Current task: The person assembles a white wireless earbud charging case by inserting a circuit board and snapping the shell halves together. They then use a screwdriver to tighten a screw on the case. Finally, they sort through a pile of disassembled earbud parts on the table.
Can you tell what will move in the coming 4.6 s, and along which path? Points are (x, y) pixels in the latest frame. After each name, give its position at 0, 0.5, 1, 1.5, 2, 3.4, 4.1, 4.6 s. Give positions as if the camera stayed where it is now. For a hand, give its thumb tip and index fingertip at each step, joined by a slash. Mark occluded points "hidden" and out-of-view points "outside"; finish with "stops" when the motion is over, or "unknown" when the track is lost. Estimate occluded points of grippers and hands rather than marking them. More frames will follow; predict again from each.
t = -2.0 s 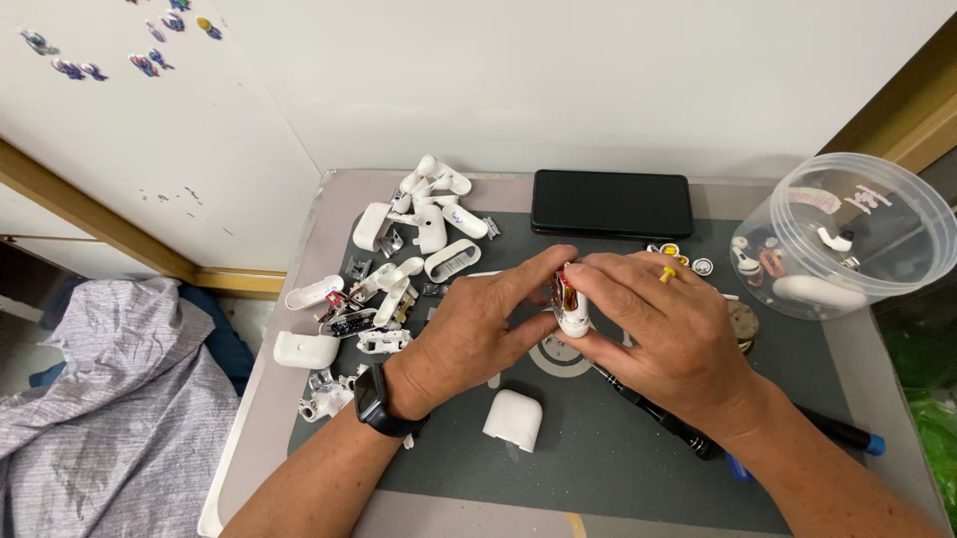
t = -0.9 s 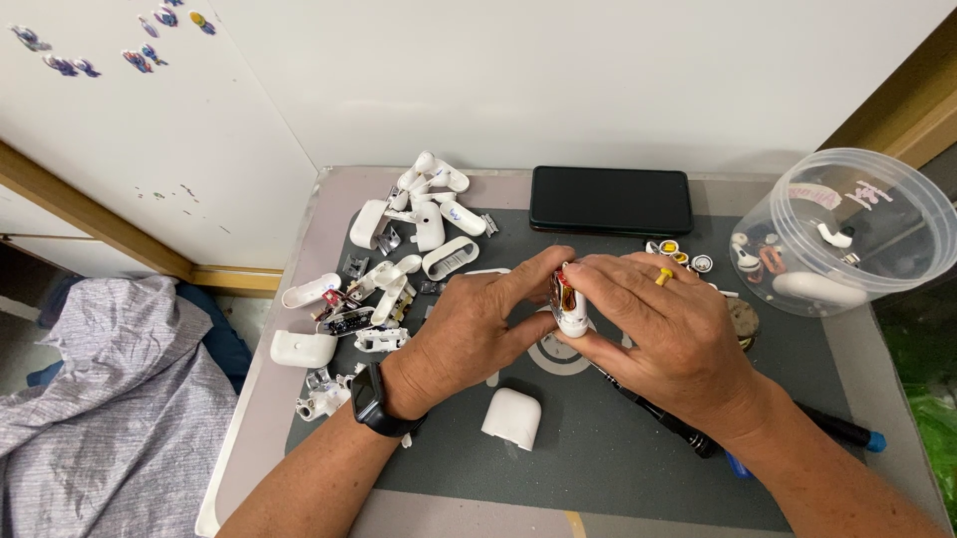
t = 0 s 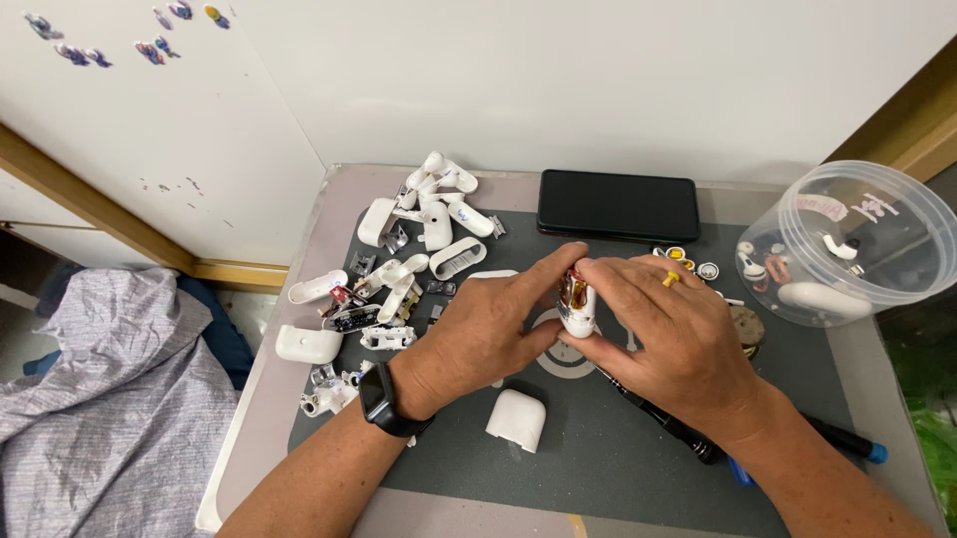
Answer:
earbud case inner assembly with circuit board and white lid: (577, 305) (580, 311) (589, 332) (582, 316) (585, 317) (579, 324) stops
left hand: (556, 325)/(575, 247) (559, 314)/(585, 256) (572, 331)/(592, 287) (563, 322)/(592, 268) stops
right hand: (563, 317)/(582, 267) (566, 324)/(581, 270) (560, 348)/(577, 276) (567, 333)/(592, 273) (567, 333)/(592, 275) (567, 325)/(583, 283) stops

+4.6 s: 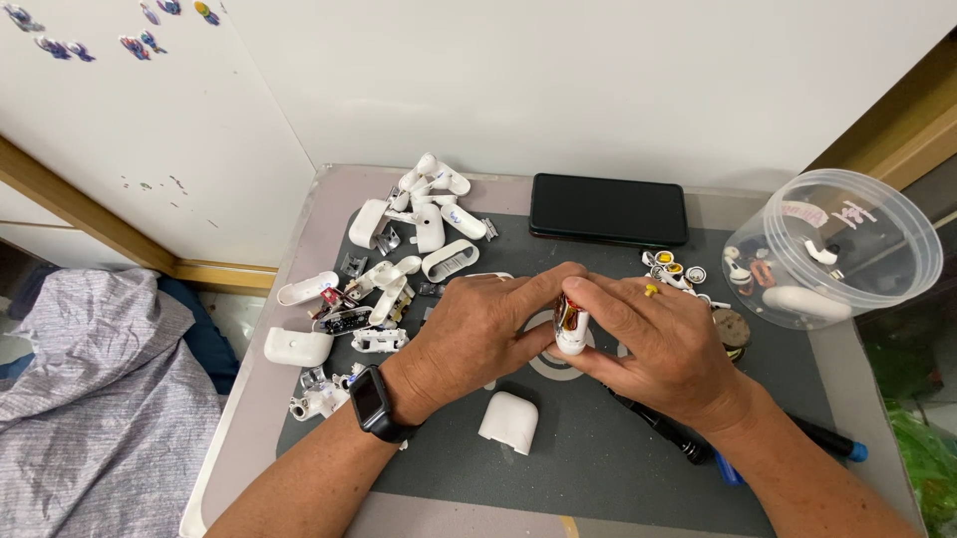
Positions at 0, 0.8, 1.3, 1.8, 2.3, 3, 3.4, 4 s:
earbud case inner assembly with circuit board and white lid: (571, 324) (586, 294) (600, 290) (588, 310) (603, 303) (597, 301) (575, 293) (570, 290)
left hand: (558, 324)/(579, 267) (559, 317)/(570, 253) (579, 328)/(576, 258) (576, 292)/(578, 273) (578, 318)/(598, 270) (583, 329)/(587, 270) (586, 323)/(593, 292) (580, 319)/(590, 300)
right hand: (560, 325)/(573, 284) (568, 331)/(592, 252) (593, 338)/(596, 251) (590, 356)/(570, 269) (622, 297)/(577, 265) (622, 302)/(603, 281) (601, 306)/(590, 270) (593, 308)/(586, 268)

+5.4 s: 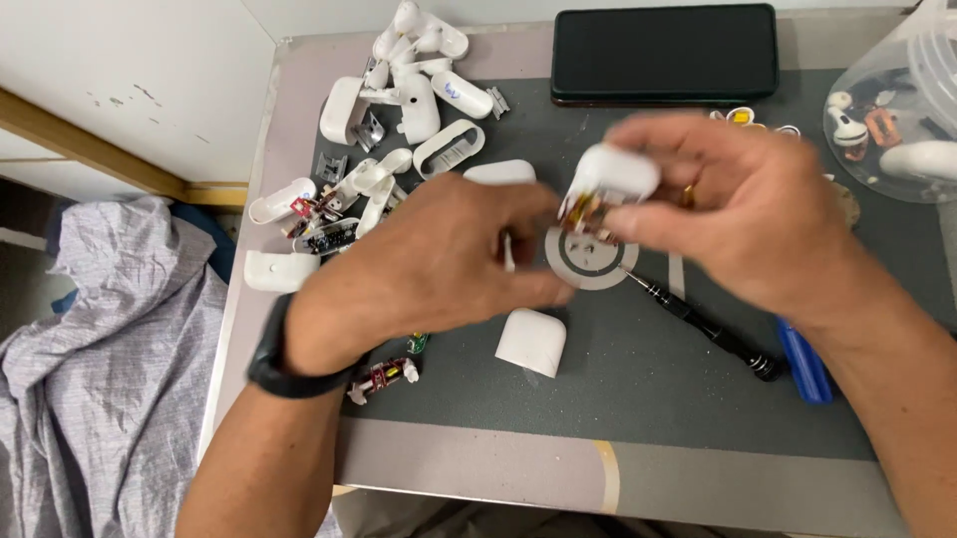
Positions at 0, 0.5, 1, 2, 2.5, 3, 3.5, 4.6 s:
earbud case inner assembly with circuit board and white lid: (607, 188) (667, 113) (672, 109) (670, 119) (681, 118) (579, 341) stops
white hollow earbud case outer shell: (531, 342) (545, 332) (513, 156) (551, 145) (570, 152) (527, 160) (522, 154) (577, 202)
left hand: (564, 297)/(561, 251) (540, 370)/(583, 307) (543, 139)/(549, 111) (550, 182)/(563, 98) (562, 196)/(561, 88) (547, 193)/(524, 150) (544, 177)/(524, 146) (591, 221)/(588, 206)
right hand: (613, 231)/(604, 141) (660, 146)/(663, 83) (675, 135)/(680, 58) (669, 147)/(679, 71) (679, 147)/(699, 64) (578, 373)/(541, 323) (606, 265)/(598, 245) (606, 235)/(585, 216)

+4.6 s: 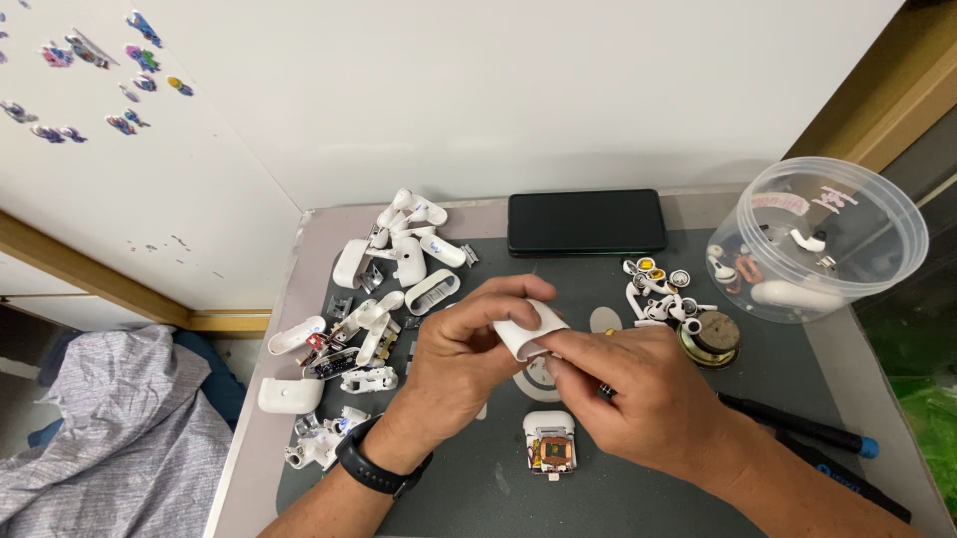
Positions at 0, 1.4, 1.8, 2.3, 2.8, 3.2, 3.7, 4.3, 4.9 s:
earbud case inner assembly with circuit board and white lid: (550, 444) (550, 444) (550, 444) (550, 444) (550, 444) (550, 444) (563, 417) (558, 427) (551, 406)
white hollow earbud case outer shell: (529, 330) (533, 333) (534, 331) (525, 328) (467, 266) (468, 246) (482, 260) (484, 264) (492, 282)
left hand: (541, 343)/(535, 334) (543, 345)/(541, 339) (545, 346)/(540, 338) (534, 339)/(531, 330) (466, 287)/(467, 252) (463, 282)/(469, 219) (484, 296)/(482, 243) (486, 297)/(484, 247) (491, 318)/(498, 265)
right hand: (555, 353)/(537, 340) (551, 352)/(534, 343) (544, 359)/(529, 350) (552, 365)/(542, 342) (590, 368)/(532, 372) (606, 414)/(515, 414) (588, 438)/(569, 404) (595, 441)/(568, 412) (561, 432)/(555, 408)

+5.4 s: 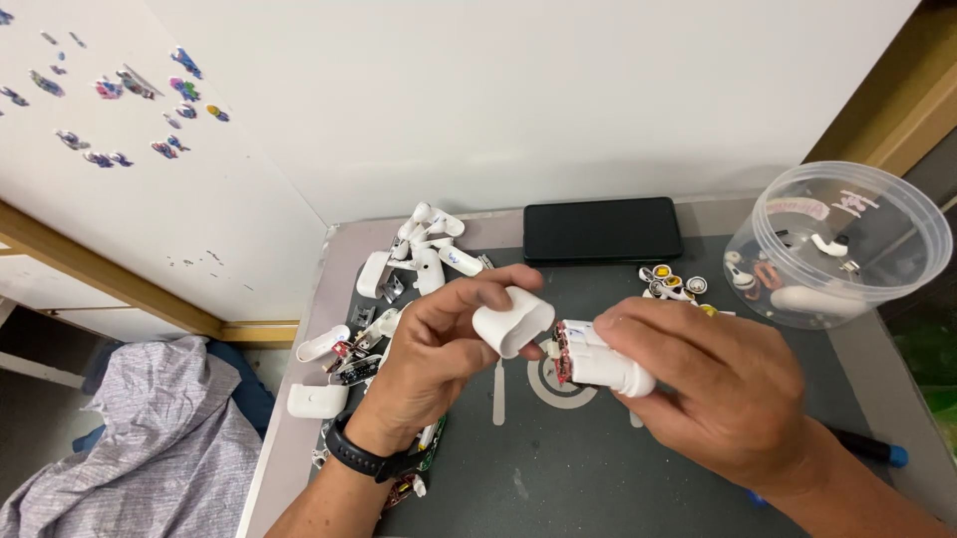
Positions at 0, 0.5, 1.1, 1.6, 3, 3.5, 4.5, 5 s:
earbud case inner assembly with circuit board and white lid: (601, 359) (584, 364) (585, 345) (581, 357) (574, 359) (576, 358) (582, 338) (589, 324)
white hollow earbud case outer shell: (513, 321) (525, 333) (528, 332) (526, 341) (529, 358) (535, 357) (567, 361) (573, 349)
left hand: (497, 357)/(509, 318) (512, 365)/(525, 330) (529, 365)/(539, 325) (558, 369)/(554, 332) (557, 378)/(564, 343) (552, 366)/(567, 335) (589, 371)/(584, 341) (559, 330)/(603, 343)
right hand: (612, 356)/(610, 327) (599, 351)/(589, 334) (601, 341)/(590, 317) (580, 356)/(588, 327) (574, 378)/(568, 351) (585, 362)/(578, 334) (591, 373)/(581, 306) (567, 357)/(586, 277)

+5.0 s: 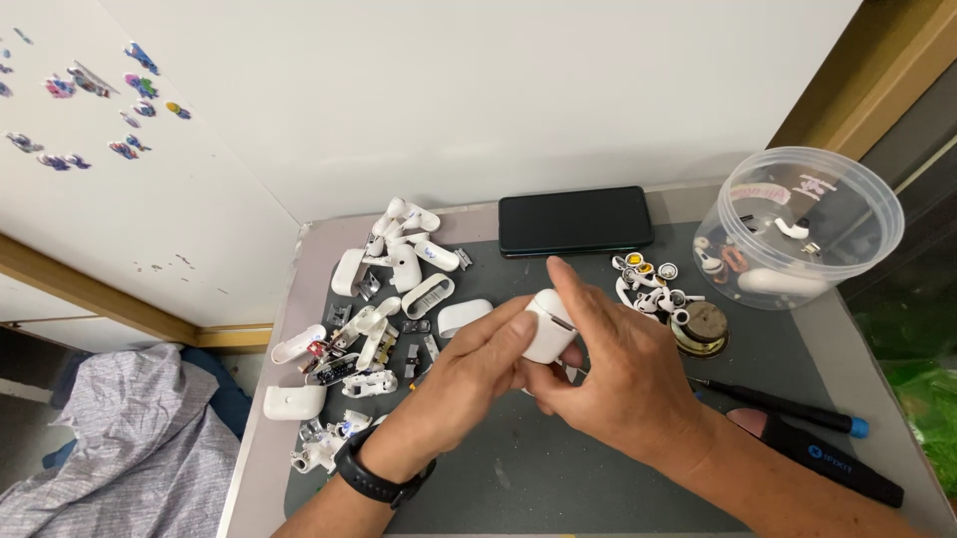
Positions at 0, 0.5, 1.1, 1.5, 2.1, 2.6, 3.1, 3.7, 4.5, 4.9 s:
earbud case inner assembly with circuit board and white lid: (556, 312) (569, 332) (562, 342) (554, 315) (537, 321) (522, 330) (546, 368) (527, 365) (540, 349) (543, 349)
white hollow earbud case outer shell: (544, 338) (559, 359) (558, 365) (560, 340) (549, 339) (540, 353) (555, 399) (527, 391) (543, 371) (549, 370)
left hand: (529, 319)/(574, 331) (545, 344)/(558, 372) (571, 367)/(545, 394) (562, 340)/(582, 339) (549, 352)/(538, 289) (517, 337)/(529, 300) (499, 359)/(539, 331) (510, 335)/(538, 329) (527, 349)/(537, 325) (526, 359)/(537, 329)
right hand: (540, 346)/(556, 265) (550, 354)/(563, 316) (547, 349)/(559, 328) (522, 340)/(549, 269) (545, 355)/(533, 329) (540, 352)/(533, 363) (575, 401)/(553, 380) (515, 419)/(516, 394) (525, 383)/(531, 356) (535, 366)/(534, 325)

